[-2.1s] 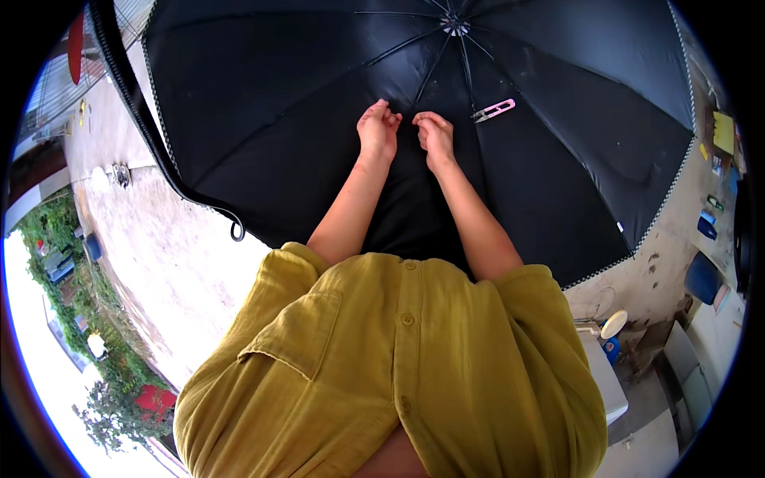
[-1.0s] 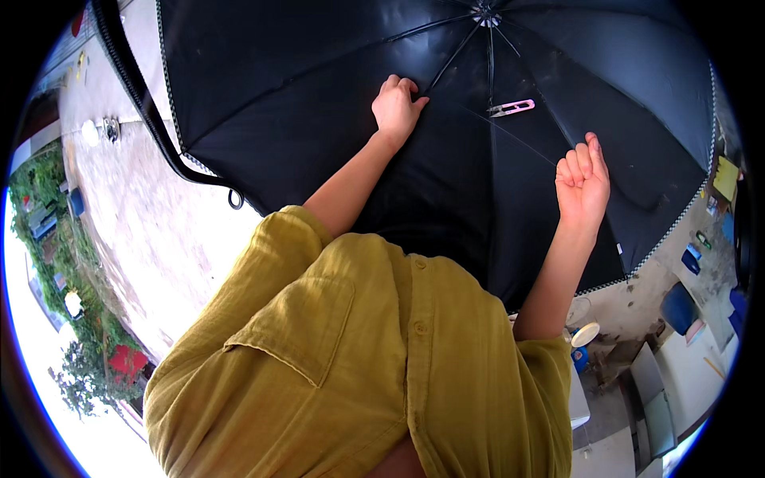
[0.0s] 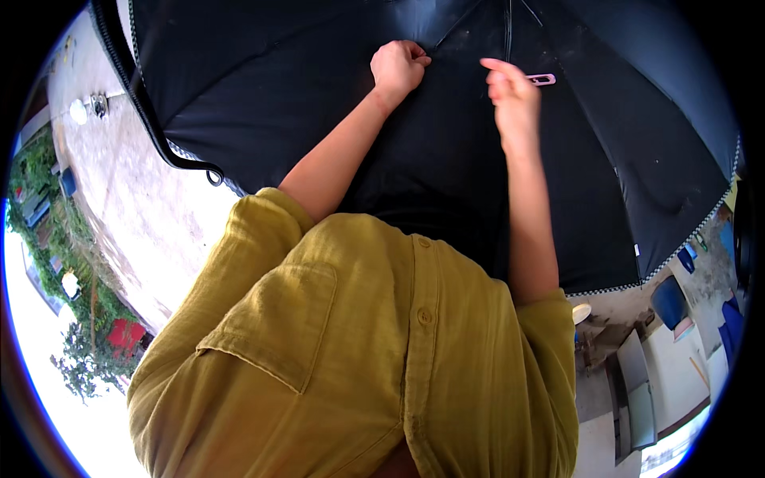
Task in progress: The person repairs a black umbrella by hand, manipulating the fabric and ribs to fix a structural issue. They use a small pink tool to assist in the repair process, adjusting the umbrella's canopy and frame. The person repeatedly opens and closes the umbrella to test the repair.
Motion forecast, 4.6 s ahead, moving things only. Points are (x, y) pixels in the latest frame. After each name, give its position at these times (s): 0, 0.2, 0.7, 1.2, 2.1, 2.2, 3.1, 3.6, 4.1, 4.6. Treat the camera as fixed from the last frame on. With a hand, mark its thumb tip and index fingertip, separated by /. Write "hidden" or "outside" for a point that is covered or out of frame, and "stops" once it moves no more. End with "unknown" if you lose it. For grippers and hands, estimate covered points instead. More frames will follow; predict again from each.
black umbrella: (454, 105) (444, 114) (439, 114) (442, 115) (442, 116) (443, 117) (447, 111) stops
sewing needle with thread: (483, 62) (439, 62) (432, 57) (435, 58) (437, 56) (437, 56) (439, 54) (444, 41) (435, 35) (419, 32)
left hand: (428, 59)/(420, 56) (425, 61)/(417, 58) (426, 62)/(417, 59) (428, 60)/(419, 58) (433, 58)/(424, 56) (433, 59)/(424, 56) (429, 55)/(424, 48) (429, 45)/(441, 39) (425, 38)/(430, 25) (416, 33)/(413, 29)
right hand: (501, 70)/(490, 61) (445, 61)/(446, 59) (438, 58)/(441, 59) (439, 60)/(444, 61) (441, 58)/(445, 57) (441, 56)/(444, 55) (453, 61)/(447, 53) (460, 56)/(452, 45) (454, 48)/(449, 42) (455, 49)/(460, 34)

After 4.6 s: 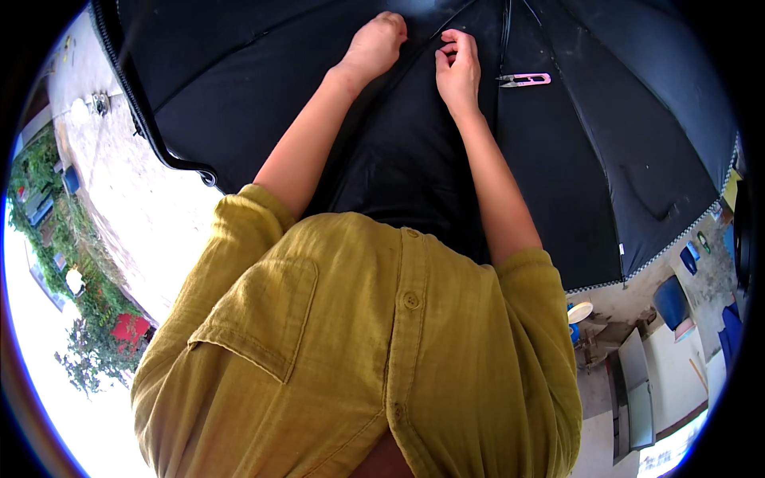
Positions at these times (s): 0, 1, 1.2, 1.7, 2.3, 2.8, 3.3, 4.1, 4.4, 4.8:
sewing needle with thread: (404, 33) (398, 28) (396, 27) (413, 46) (411, 45) (419, 53) (535, 64) (608, 137) (613, 127) (499, 60)
left hand: (401, 35)/(398, 30) outside (384, 27)/(391, 22) (402, 45)/(403, 42) (400, 45)/(403, 41) (409, 52)/(412, 47) (414, 55)/(400, 17) (416, 60)/(412, 52) (420, 64)/(418, 60) (416, 60)/(414, 56)
right hand: (439, 49)/(444, 35) (443, 66)/(453, 45) (441, 61)/(449, 47) (431, 56)/(437, 44) (425, 57)/(436, 42) (423, 56)/(427, 50) (559, 94)/(554, 91) (608, 131)/(603, 138) (616, 129)/(612, 138) (507, 65)/(501, 59)

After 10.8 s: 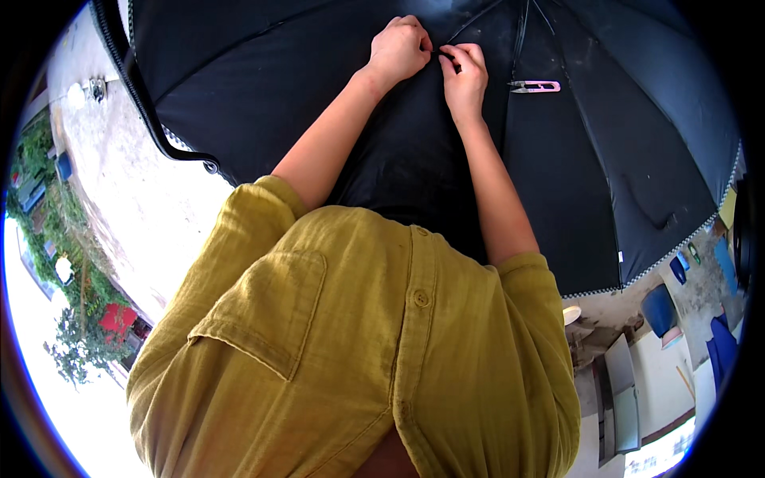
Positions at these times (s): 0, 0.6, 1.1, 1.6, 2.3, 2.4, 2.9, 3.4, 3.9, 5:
black umbrella: (436, 110) (452, 118) (456, 119) (449, 118) (454, 114) (455, 114) (452, 113) (453, 110) (474, 114) (468, 101)
sewing needle with thread: (432, 50) (427, 50) (424, 43) (426, 47) (513, 150) (514, 153) (512, 144) (518, 164) (479, 67) (464, 46)
left hand: (424, 50)/(425, 49) (419, 47)/(421, 43) (419, 47)/(422, 36) (418, 49)/(422, 39) (422, 55)/(429, 54) (422, 55)/(429, 54) (428, 57)/(431, 54) (428, 61)/(433, 59) (442, 55)/(441, 59) (432, 39)/(427, 37)
right hand: (440, 57)/(444, 49) (436, 55)/(434, 50) (435, 59)/(433, 57) (440, 64)/(434, 57) (510, 154)/(510, 147) (512, 158)/(511, 151) (515, 149)/(514, 147) (524, 166)/(520, 172) (482, 66)/(485, 64) (468, 42)/(467, 39)

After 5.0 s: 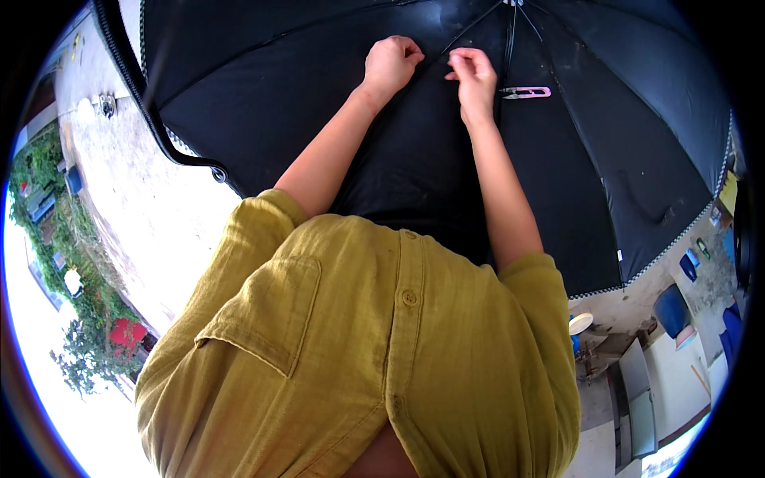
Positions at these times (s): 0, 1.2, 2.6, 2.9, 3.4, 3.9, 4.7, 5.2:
black umbrella: (445, 110) (456, 101) (483, 63) stops
pink thread snips: (526, 93) (526, 93) (526, 93) (535, 92) (465, 82) (445, 69) (453, 77) (445, 69)
sewing needle with thread: (451, 60) (479, 86) hidden (470, 163) hidden hidden hidden hidden
left hand: (421, 55)/(417, 53) (435, 61)/(425, 44) (445, 74)/(452, 85) (426, 69)/(436, 76) (424, 70)/(427, 74) (433, 76)/(433, 81) (440, 90)/(443, 100) (442, 95)/(443, 105)
right hand: (455, 55)/(453, 52) (481, 101)/(481, 93) (461, 216)/(455, 213) (548, 101)/(546, 88) (467, 90)/(482, 85) (445, 74)/(457, 75) (452, 82)/(464, 85) (444, 78)/(458, 80)

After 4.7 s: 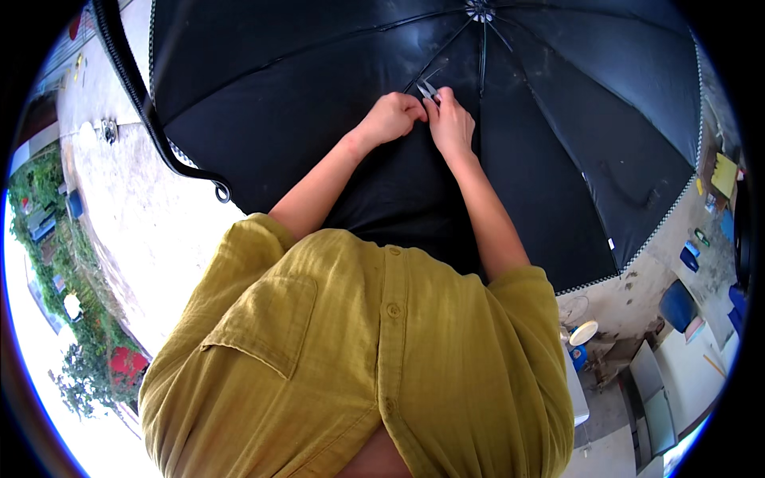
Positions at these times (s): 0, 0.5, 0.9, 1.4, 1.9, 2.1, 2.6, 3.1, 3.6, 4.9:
black umbrella: (442, 78) (442, 78) (442, 78) (442, 78) (442, 78) (442, 78) (455, 75) (418, 44) (406, 33) (400, 39)
pink thread snips: (433, 97) (425, 91) (432, 91) (525, 229) (507, 294) (533, 290) (568, 283) (590, 214) hidden hidden
left hand: (417, 108)/(421, 117) (419, 112)/(421, 121) (426, 114)/(428, 126) (475, 126)/(489, 145) (524, 178)/(540, 185) (564, 117)/(550, 42) unknown
right hand: (429, 100)/(440, 101) (422, 96)/(435, 98) (429, 95)/(435, 96) (489, 225)/(491, 204) (494, 306)/(493, 307) (574, 351)/(577, 347) (571, 278)/(569, 279) (583, 201)/(579, 202) (591, 164)/(591, 168) (604, 140)/(603, 139)

